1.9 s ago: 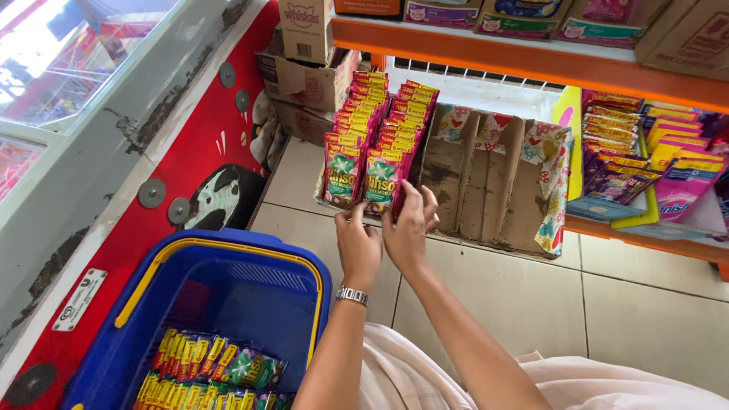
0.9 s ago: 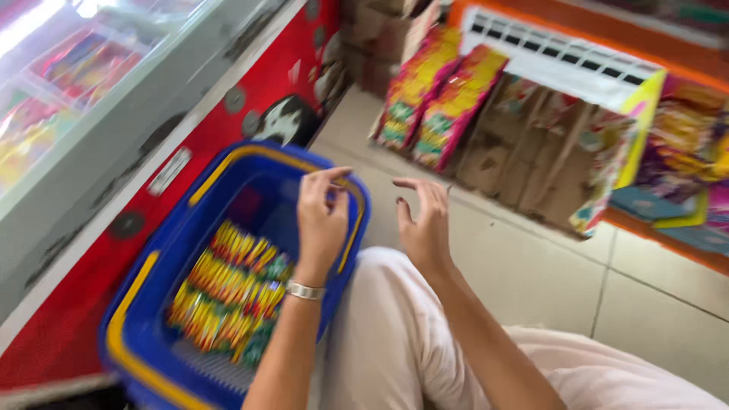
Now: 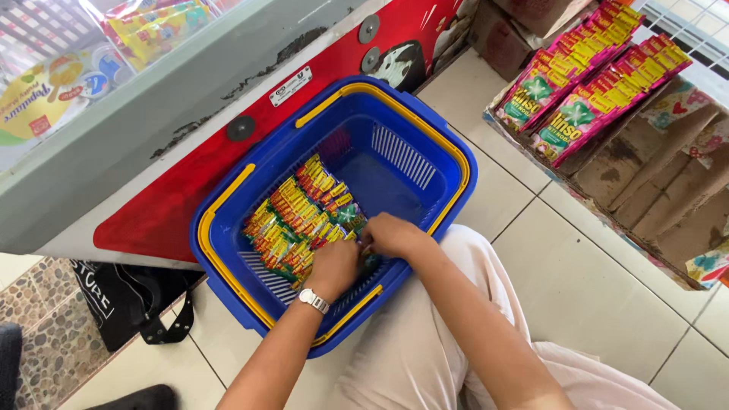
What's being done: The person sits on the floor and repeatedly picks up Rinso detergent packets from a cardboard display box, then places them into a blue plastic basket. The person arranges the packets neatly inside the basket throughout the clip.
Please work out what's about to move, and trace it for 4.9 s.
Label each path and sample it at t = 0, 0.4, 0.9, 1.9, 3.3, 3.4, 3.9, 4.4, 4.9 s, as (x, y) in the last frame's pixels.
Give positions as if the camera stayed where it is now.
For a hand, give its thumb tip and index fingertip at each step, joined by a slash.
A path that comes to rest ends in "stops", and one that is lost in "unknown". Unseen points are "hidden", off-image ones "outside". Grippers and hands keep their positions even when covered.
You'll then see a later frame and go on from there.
purple and green Rinso packet: (364, 252) (378, 168) (620, 131) (659, 122) (682, 107) stops
purple and green Rinso packet: hidden hidden hidden hidden (357, 245) (355, 241) (412, 154) outside (691, 98)
left hand: (351, 257)/(348, 260) (370, 165)/(380, 166) (677, 119)/(709, 82) (662, 222)/(667, 196) (346, 246)/(345, 248) (346, 243)/(344, 246) (399, 141)/(405, 139) (674, 128)/(705, 91) (643, 176)/(670, 142)
right hand: (371, 250)/(367, 252) (388, 183)/(387, 163) (688, 124)/(696, 121) outside (369, 238)/(364, 235) (368, 232)/(364, 233) (421, 152)/(423, 146) outside (713, 117)/(717, 107)

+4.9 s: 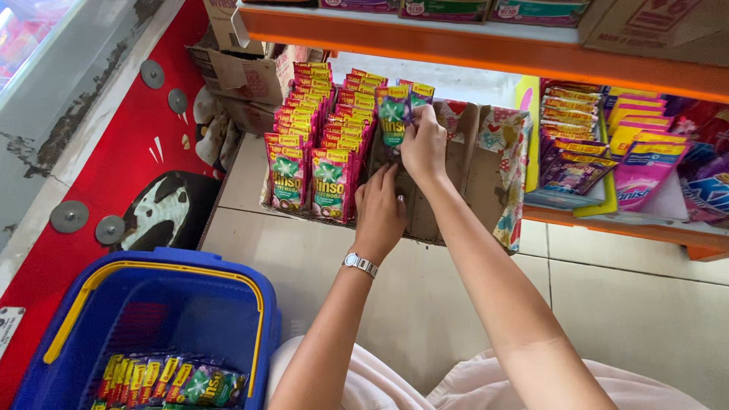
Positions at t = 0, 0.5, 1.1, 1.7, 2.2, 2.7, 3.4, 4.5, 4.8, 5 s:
purple and green Rinso packet: (393, 116) (404, 124) (410, 117) (408, 118) (408, 118) (408, 118) (408, 118) hidden hidden hidden
purple and green Rinso packet: hidden hidden hidden hidden outside outside (301, 185) (408, 129) (412, 122) (406, 120)
left hand: (399, 202)/(395, 166) (401, 210)/(402, 177) (343, 247)/(351, 220) outside outside outside (267, 256)/(225, 214) (403, 265)/(405, 239) stops
right hand: (411, 129)/(408, 119) (414, 131)/(435, 97) (385, 178)/(388, 163) (185, 297)/(162, 289) outside (187, 405)/(180, 387) (302, 203)/(309, 190) (403, 159)/(431, 115) (389, 163)/(395, 133) (390, 160)/(389, 134)

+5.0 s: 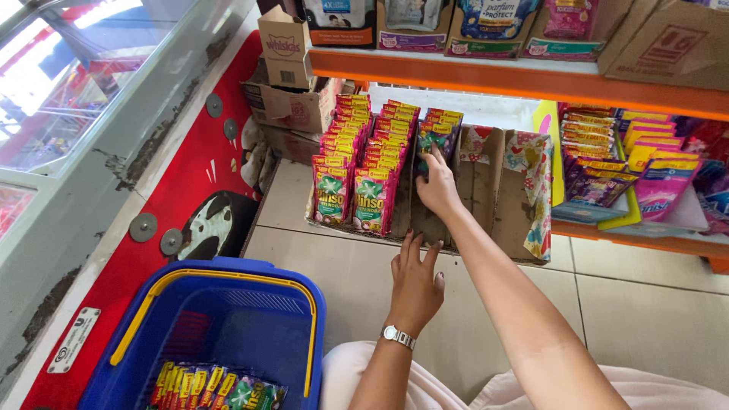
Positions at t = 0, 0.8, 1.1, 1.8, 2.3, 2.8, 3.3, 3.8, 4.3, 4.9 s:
purple and green Rinso packet: hidden hidden outside (197, 406) (331, 207) (434, 156) stops
left hand: (437, 277)/(441, 246) (191, 394)/(194, 381) outside outside/(179, 404) (295, 249)/(273, 231) (439, 252)/(439, 219) (444, 264)/(439, 241) (445, 263)/(444, 242) (443, 262)/(442, 246) (375, 296)/(374, 274)
right hand: (420, 181)/(419, 157) (230, 331)/(212, 329) outside (222, 394)/(209, 380) (339, 218)/(343, 207) (447, 162)/(450, 155) (438, 174)/(468, 133) (427, 193)/(425, 180) (422, 196)/(423, 191) (396, 194)/(396, 179)

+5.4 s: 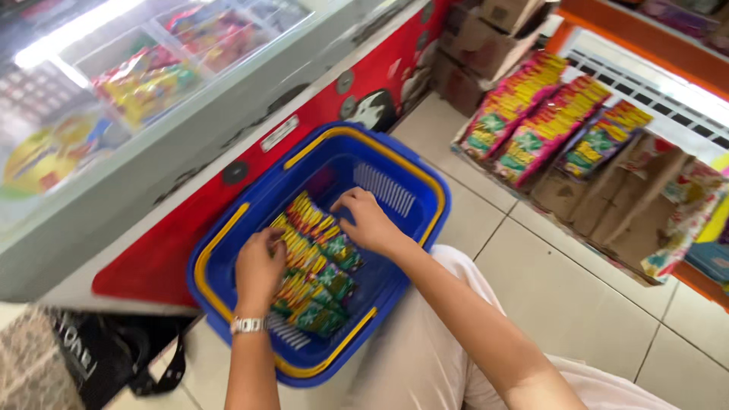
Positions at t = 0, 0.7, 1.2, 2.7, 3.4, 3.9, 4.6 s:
purple and green Rinso packet: hidden (330, 276) (331, 272) (600, 149) (597, 152) (584, 149) (584, 149)
left hand: (283, 244)/(283, 233) (307, 273)/(307, 270) (310, 265)/(314, 263) (568, 233)/(580, 202) (562, 228)/(574, 201) (362, 174)/(368, 158) (318, 227)/(322, 225)
right hand: (344, 222)/(337, 210) (330, 270)/(317, 255) (335, 269)/(328, 261) (613, 153)/(663, 126) (595, 163)/(606, 138) (416, 161)/(403, 151) (338, 233)/(338, 214)

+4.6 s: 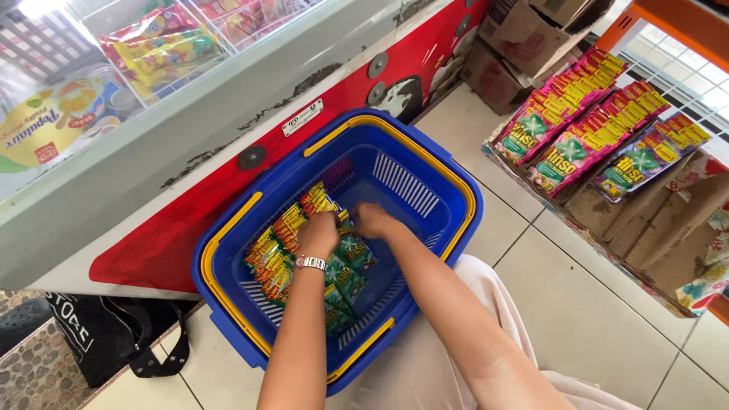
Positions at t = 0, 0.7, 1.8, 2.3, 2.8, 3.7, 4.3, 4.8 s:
purple and green Rinso packet: (352, 241) (362, 228) (617, 176) (632, 172) (626, 173) (618, 171) stops
purple and green Rinso packet: hidden hidden hidden hidden hidden (343, 231) (343, 218) (430, 157)
left hand: (332, 229)/(336, 227) (344, 216)/(350, 217) (605, 249)/(630, 224) (599, 265)/(615, 249) (596, 258)/(613, 241) (313, 217)/(317, 213) (321, 210)/(330, 212) (421, 164)/(422, 136)
right hand: (351, 234)/(352, 214) (365, 229)/(363, 215) (656, 180)/(648, 182) (624, 197)/(699, 171) (614, 192)/(637, 170) (341, 217)/(338, 202) (349, 212)/(349, 210) (447, 167)/(447, 153)

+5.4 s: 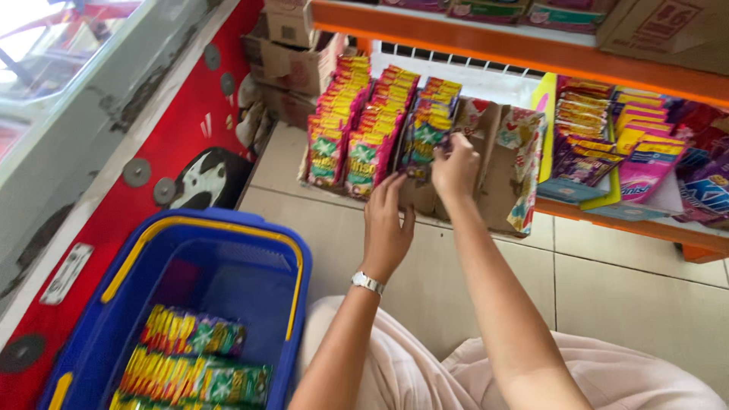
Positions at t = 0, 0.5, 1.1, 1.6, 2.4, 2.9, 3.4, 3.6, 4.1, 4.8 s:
purple and green Rinso packet: (425, 145) (422, 145) (417, 147) (400, 166) (400, 166) (400, 166) (400, 166) (400, 166) hidden hidden
purple and green Rinso packet: (214, 336) (214, 336) (214, 336) (214, 336) (204, 328) (184, 268) (408, 124) (417, 136) (411, 160) (413, 154)
left hand: (406, 206)/(405, 175) (412, 220)/(409, 199) (367, 215)/(371, 184) (146, 329)/(145, 316) (156, 340)/(164, 332) (117, 319)/(101, 303) (201, 313)/(203, 295) (211, 314)/(215, 294) (341, 224)/(350, 203) (307, 250)/(311, 228)
right hand: (442, 147)/(445, 140) (415, 174)/(442, 135) (397, 187)/(401, 161) (191, 292)/(185, 281) (217, 319)/(216, 313) (200, 261)/(203, 254) (418, 130)/(421, 124) (431, 141)/(431, 137) (426, 160)/(437, 134) (402, 194)/(394, 186)

